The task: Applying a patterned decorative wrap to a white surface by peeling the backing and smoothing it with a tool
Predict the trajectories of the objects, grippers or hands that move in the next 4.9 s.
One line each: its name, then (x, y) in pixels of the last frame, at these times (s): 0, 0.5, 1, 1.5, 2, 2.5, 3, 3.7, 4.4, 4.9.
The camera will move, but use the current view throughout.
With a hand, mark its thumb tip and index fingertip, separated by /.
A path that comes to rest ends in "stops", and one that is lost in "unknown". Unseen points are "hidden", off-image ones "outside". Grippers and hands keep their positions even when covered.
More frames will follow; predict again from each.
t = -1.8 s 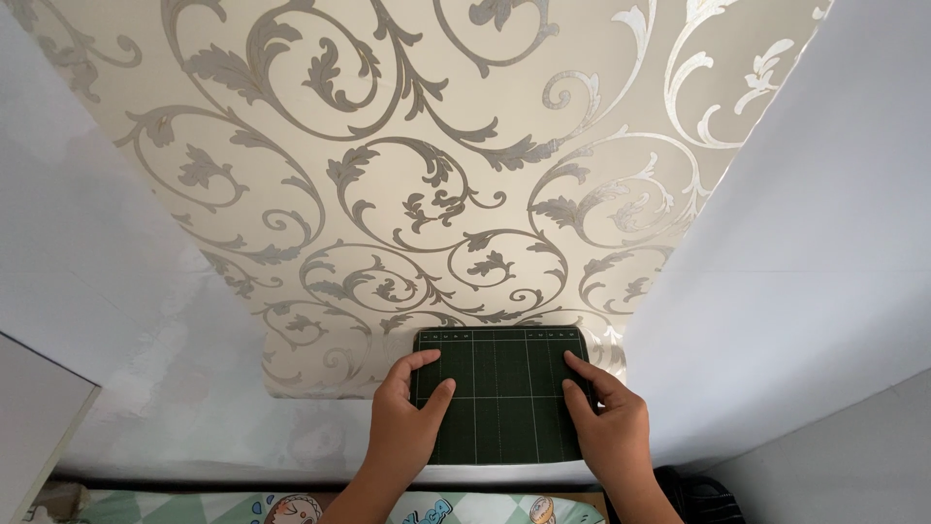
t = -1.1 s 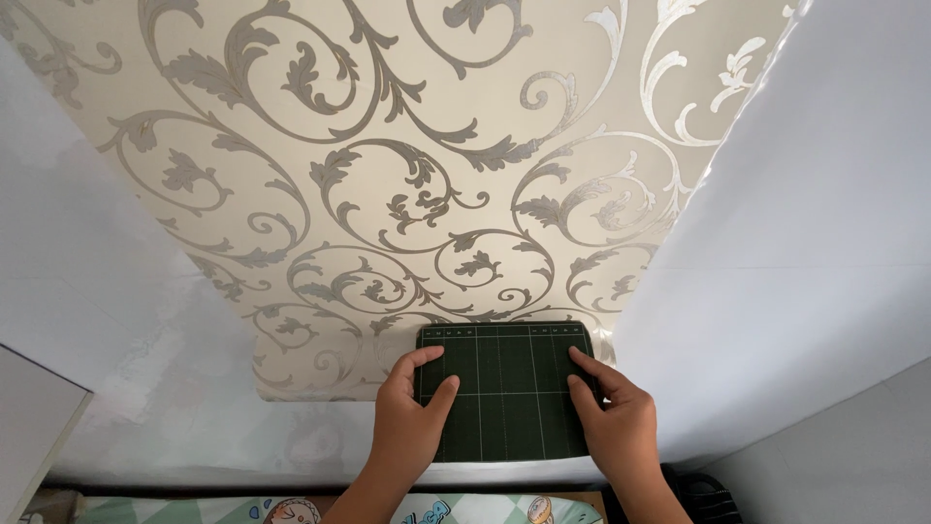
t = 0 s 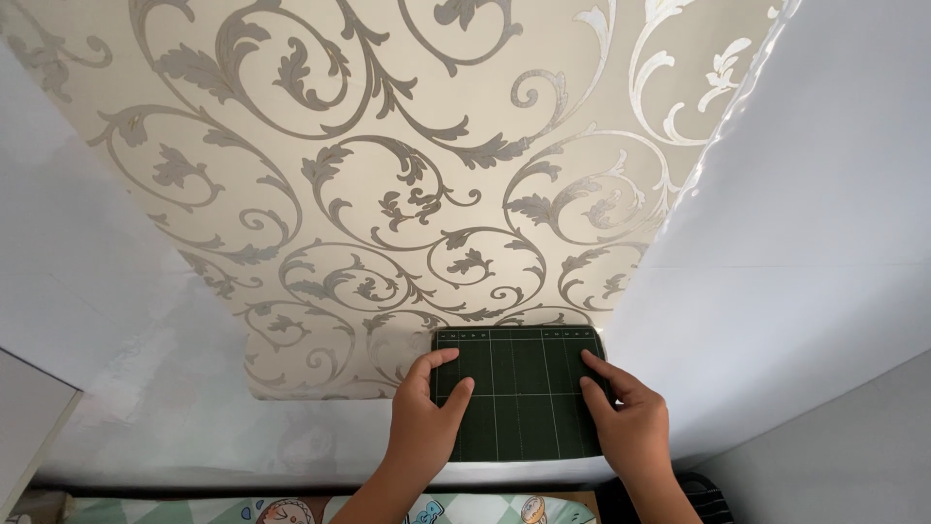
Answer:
dark green gridded cutting mat: (518, 393) (528, 389) (427, 411) (233, 512) (240, 501) (307, 435) (325, 412) (309, 442) (272, 424) (369, 385)
left hand: (466, 380)/(458, 354) (475, 376)/(466, 350) (358, 416)/(346, 390) outside outside (220, 497)/(164, 450) (224, 460)/(169, 406) (232, 438)/(248, 423) (184, 439)/(193, 423) (261, 400)/(258, 366)
right hand: (589, 382)/(584, 356) (601, 380)/(597, 353) (495, 384)/(488, 353) (298, 437)/(280, 410) (302, 432)/(288, 404) (378, 391)/(366, 359) (402, 378)/(395, 344) (387, 427)/(393, 394) (348, 399)/(348, 383) (455, 378)/(456, 362)

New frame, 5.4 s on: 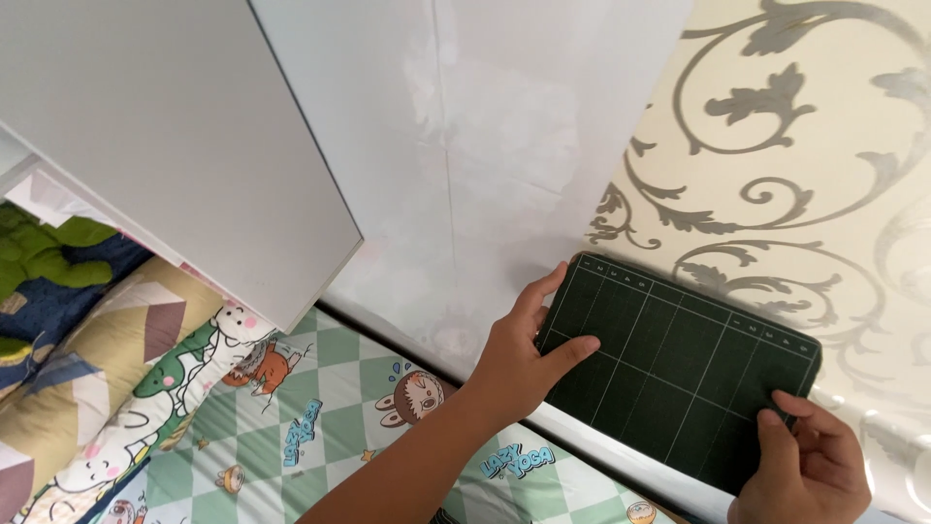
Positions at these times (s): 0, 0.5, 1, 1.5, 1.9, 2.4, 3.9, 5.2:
dark green gridded cutting mat: (669, 376) (673, 382) (647, 385) (626, 386) (618, 382) (610, 384) (723, 438) (834, 489)
left hand: (594, 337)/(566, 265) (613, 338)/(582, 267) (598, 343)/(568, 288) (574, 343)/(555, 293) (570, 339)/(550, 288) (567, 342)/(543, 291) (672, 392)/(637, 326) (780, 443)/(735, 367)
right hand: (766, 413)/(786, 399) (775, 410)/(786, 412) (735, 413)/(748, 412) (711, 408)/(723, 411) (699, 404)/(712, 410) (686, 405)/(698, 413) (812, 459)/(833, 476) outside

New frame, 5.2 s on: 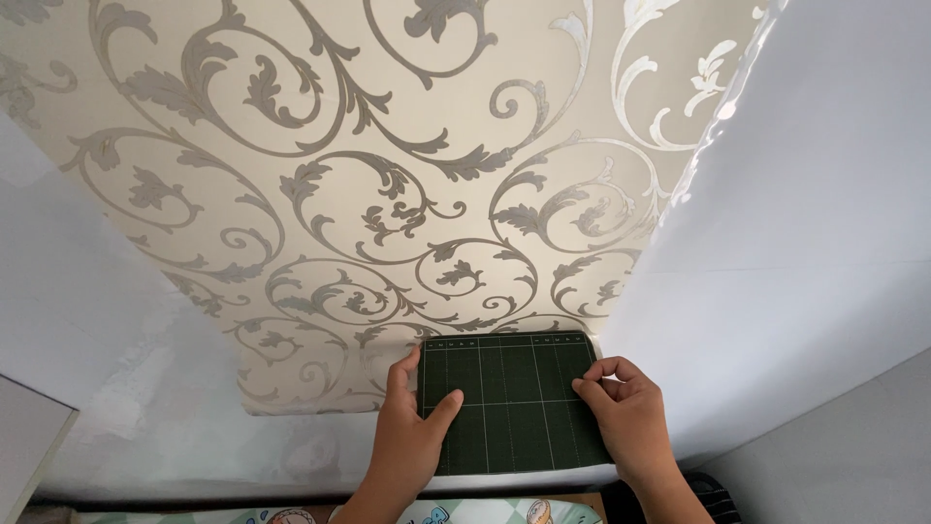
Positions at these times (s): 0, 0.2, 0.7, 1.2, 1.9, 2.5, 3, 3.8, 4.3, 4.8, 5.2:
dark green gridded cutting mat: (512, 403) (519, 402) (531, 401) (530, 401) (526, 401) (494, 389) (453, 418) (372, 497) (219, 497) (228, 470) (229, 470)
left hand: (455, 391)/(422, 350) (462, 392)/(424, 352) (477, 390)/(442, 348) (475, 390)/(438, 348) (469, 389)/(430, 349) (434, 375)/(397, 337) (388, 415)/(353, 366) (262, 442)/(298, 476) (237, 398)/(242, 405) (256, 356)/(237, 387) (260, 358)/(234, 396)
right hand: (576, 382)/(590, 387) (580, 381)/(597, 390) (596, 380)/(610, 388) (592, 381)/(607, 390) (587, 381)/(604, 391) (560, 366)/(574, 374) (522, 395)/(533, 379) (503, 506)/(482, 494) (622, 362)/(619, 367) (612, 351)/(616, 357) (612, 355)/(616, 370)

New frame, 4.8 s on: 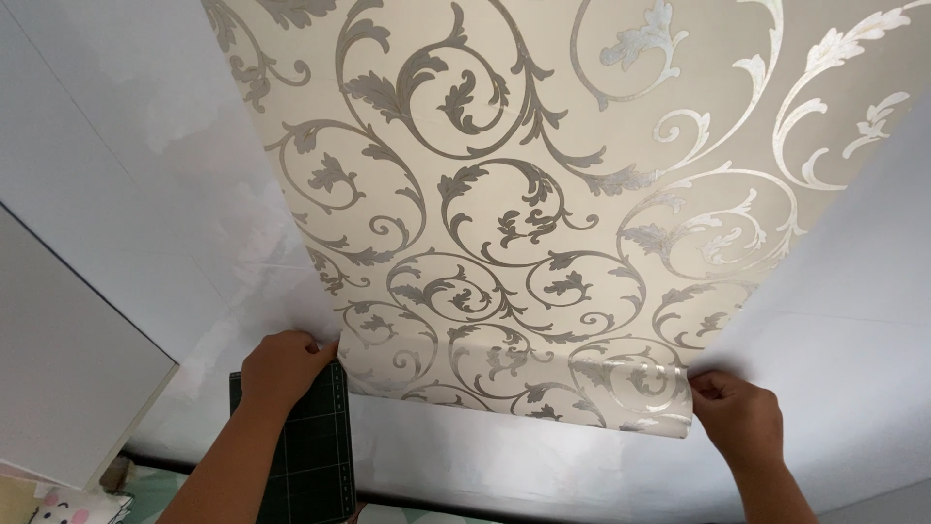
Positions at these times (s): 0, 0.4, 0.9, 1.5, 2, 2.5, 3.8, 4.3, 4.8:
dark green gridded cutting mat: (303, 444) (305, 445) (313, 451) (321, 452) (322, 457) (322, 460) (330, 465) (333, 467) (340, 471)
left hand: (340, 342)/(318, 368) (344, 344)/(316, 376) (347, 354)/(314, 388) (348, 363)/(315, 397) (349, 373)/(319, 404) (349, 377)/(322, 406) (344, 392)/(324, 415) (341, 399)/(326, 419) (341, 383)/(316, 428)
right hand: (688, 390)/(690, 397) (687, 394)/(688, 411) (693, 414)/(685, 425) (686, 426)/(676, 430) (681, 432)/(669, 428) (677, 441)/(662, 424) (673, 439)/(661, 441) (672, 443)/(658, 450) (662, 432)/(671, 461)

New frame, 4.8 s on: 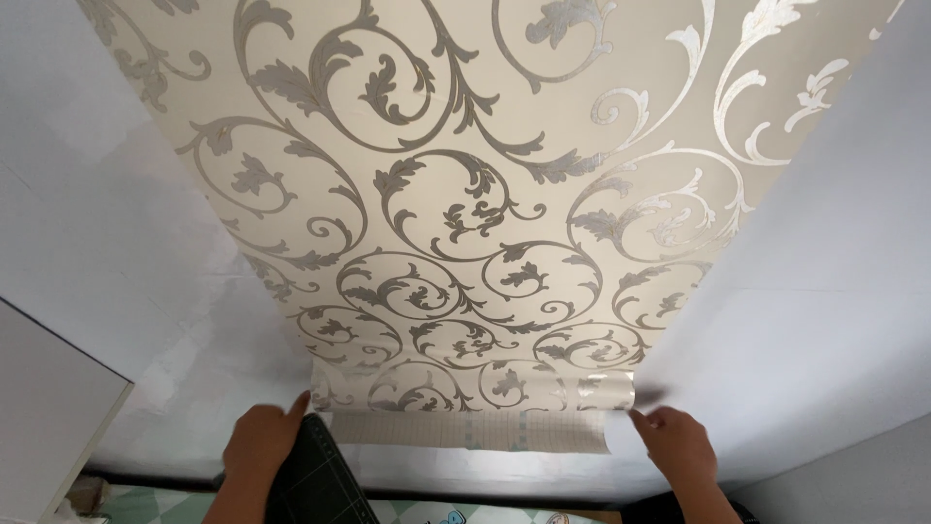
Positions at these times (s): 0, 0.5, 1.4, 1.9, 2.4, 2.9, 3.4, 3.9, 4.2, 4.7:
dark green gridded cutting mat: (313, 480) (406, 481) (555, 472) (595, 491) (617, 489) (630, 499) stops
left hand: (307, 391)/(283, 440) (274, 397)/(293, 460) (490, 457)/(486, 437) (360, 421)/(336, 414) (319, 402)/(324, 395) (318, 408)/(323, 413) (318, 414)/(322, 419) (318, 416)/(320, 422) (319, 413)/(316, 429) (315, 401)/(318, 394)
right hand: (633, 411)/(643, 438) (500, 497)/(499, 423) (621, 453)/(622, 437) (668, 429)/(659, 456) (622, 409)/(616, 417) (627, 423)/(623, 433) (628, 429)/(624, 440) (625, 425)/(629, 442) (624, 425)/(622, 438) (634, 429)/(625, 411)

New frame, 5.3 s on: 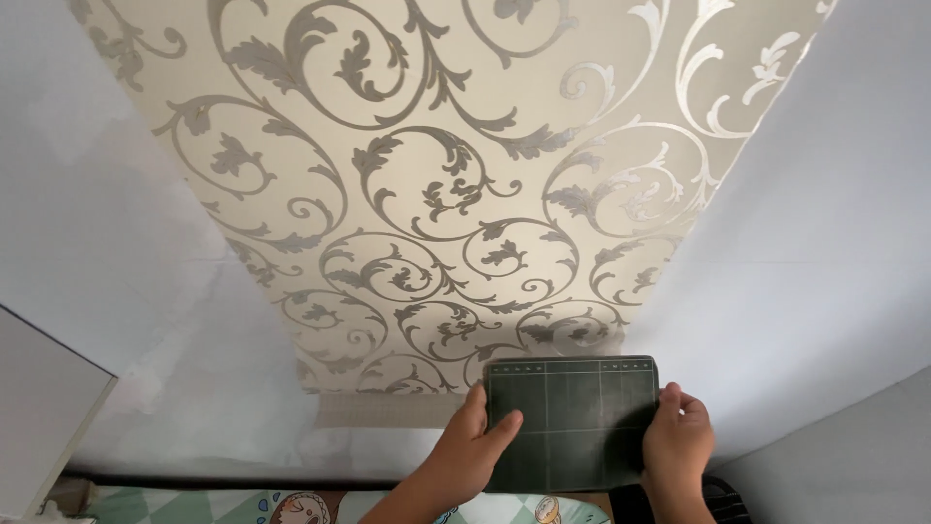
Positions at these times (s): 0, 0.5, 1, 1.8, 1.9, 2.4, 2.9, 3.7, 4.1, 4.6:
dark green gridded cutting mat: (572, 425) (542, 382) (551, 394) (547, 402) (549, 397) (554, 381) (556, 384) (498, 391) (498, 389) (484, 386)
left hand: (517, 409)/(476, 386) (487, 358)/(490, 369) (499, 370)/(491, 395) (493, 376)/(497, 381) (492, 372)/(495, 387) (496, 356)/(497, 372) (496, 358)/(494, 380) (442, 366)/(448, 377) (439, 365)/(447, 365) (425, 360)/(434, 360)
right hand: (676, 387)/(658, 399) (614, 373)/(615, 350) (618, 385)/(618, 367) (611, 391)/(611, 372) (615, 386)/(616, 367) (626, 369)/(627, 349) (627, 371)/(627, 354) (562, 377)/(560, 369) (564, 373)/(562, 366) (549, 369)/(551, 366)

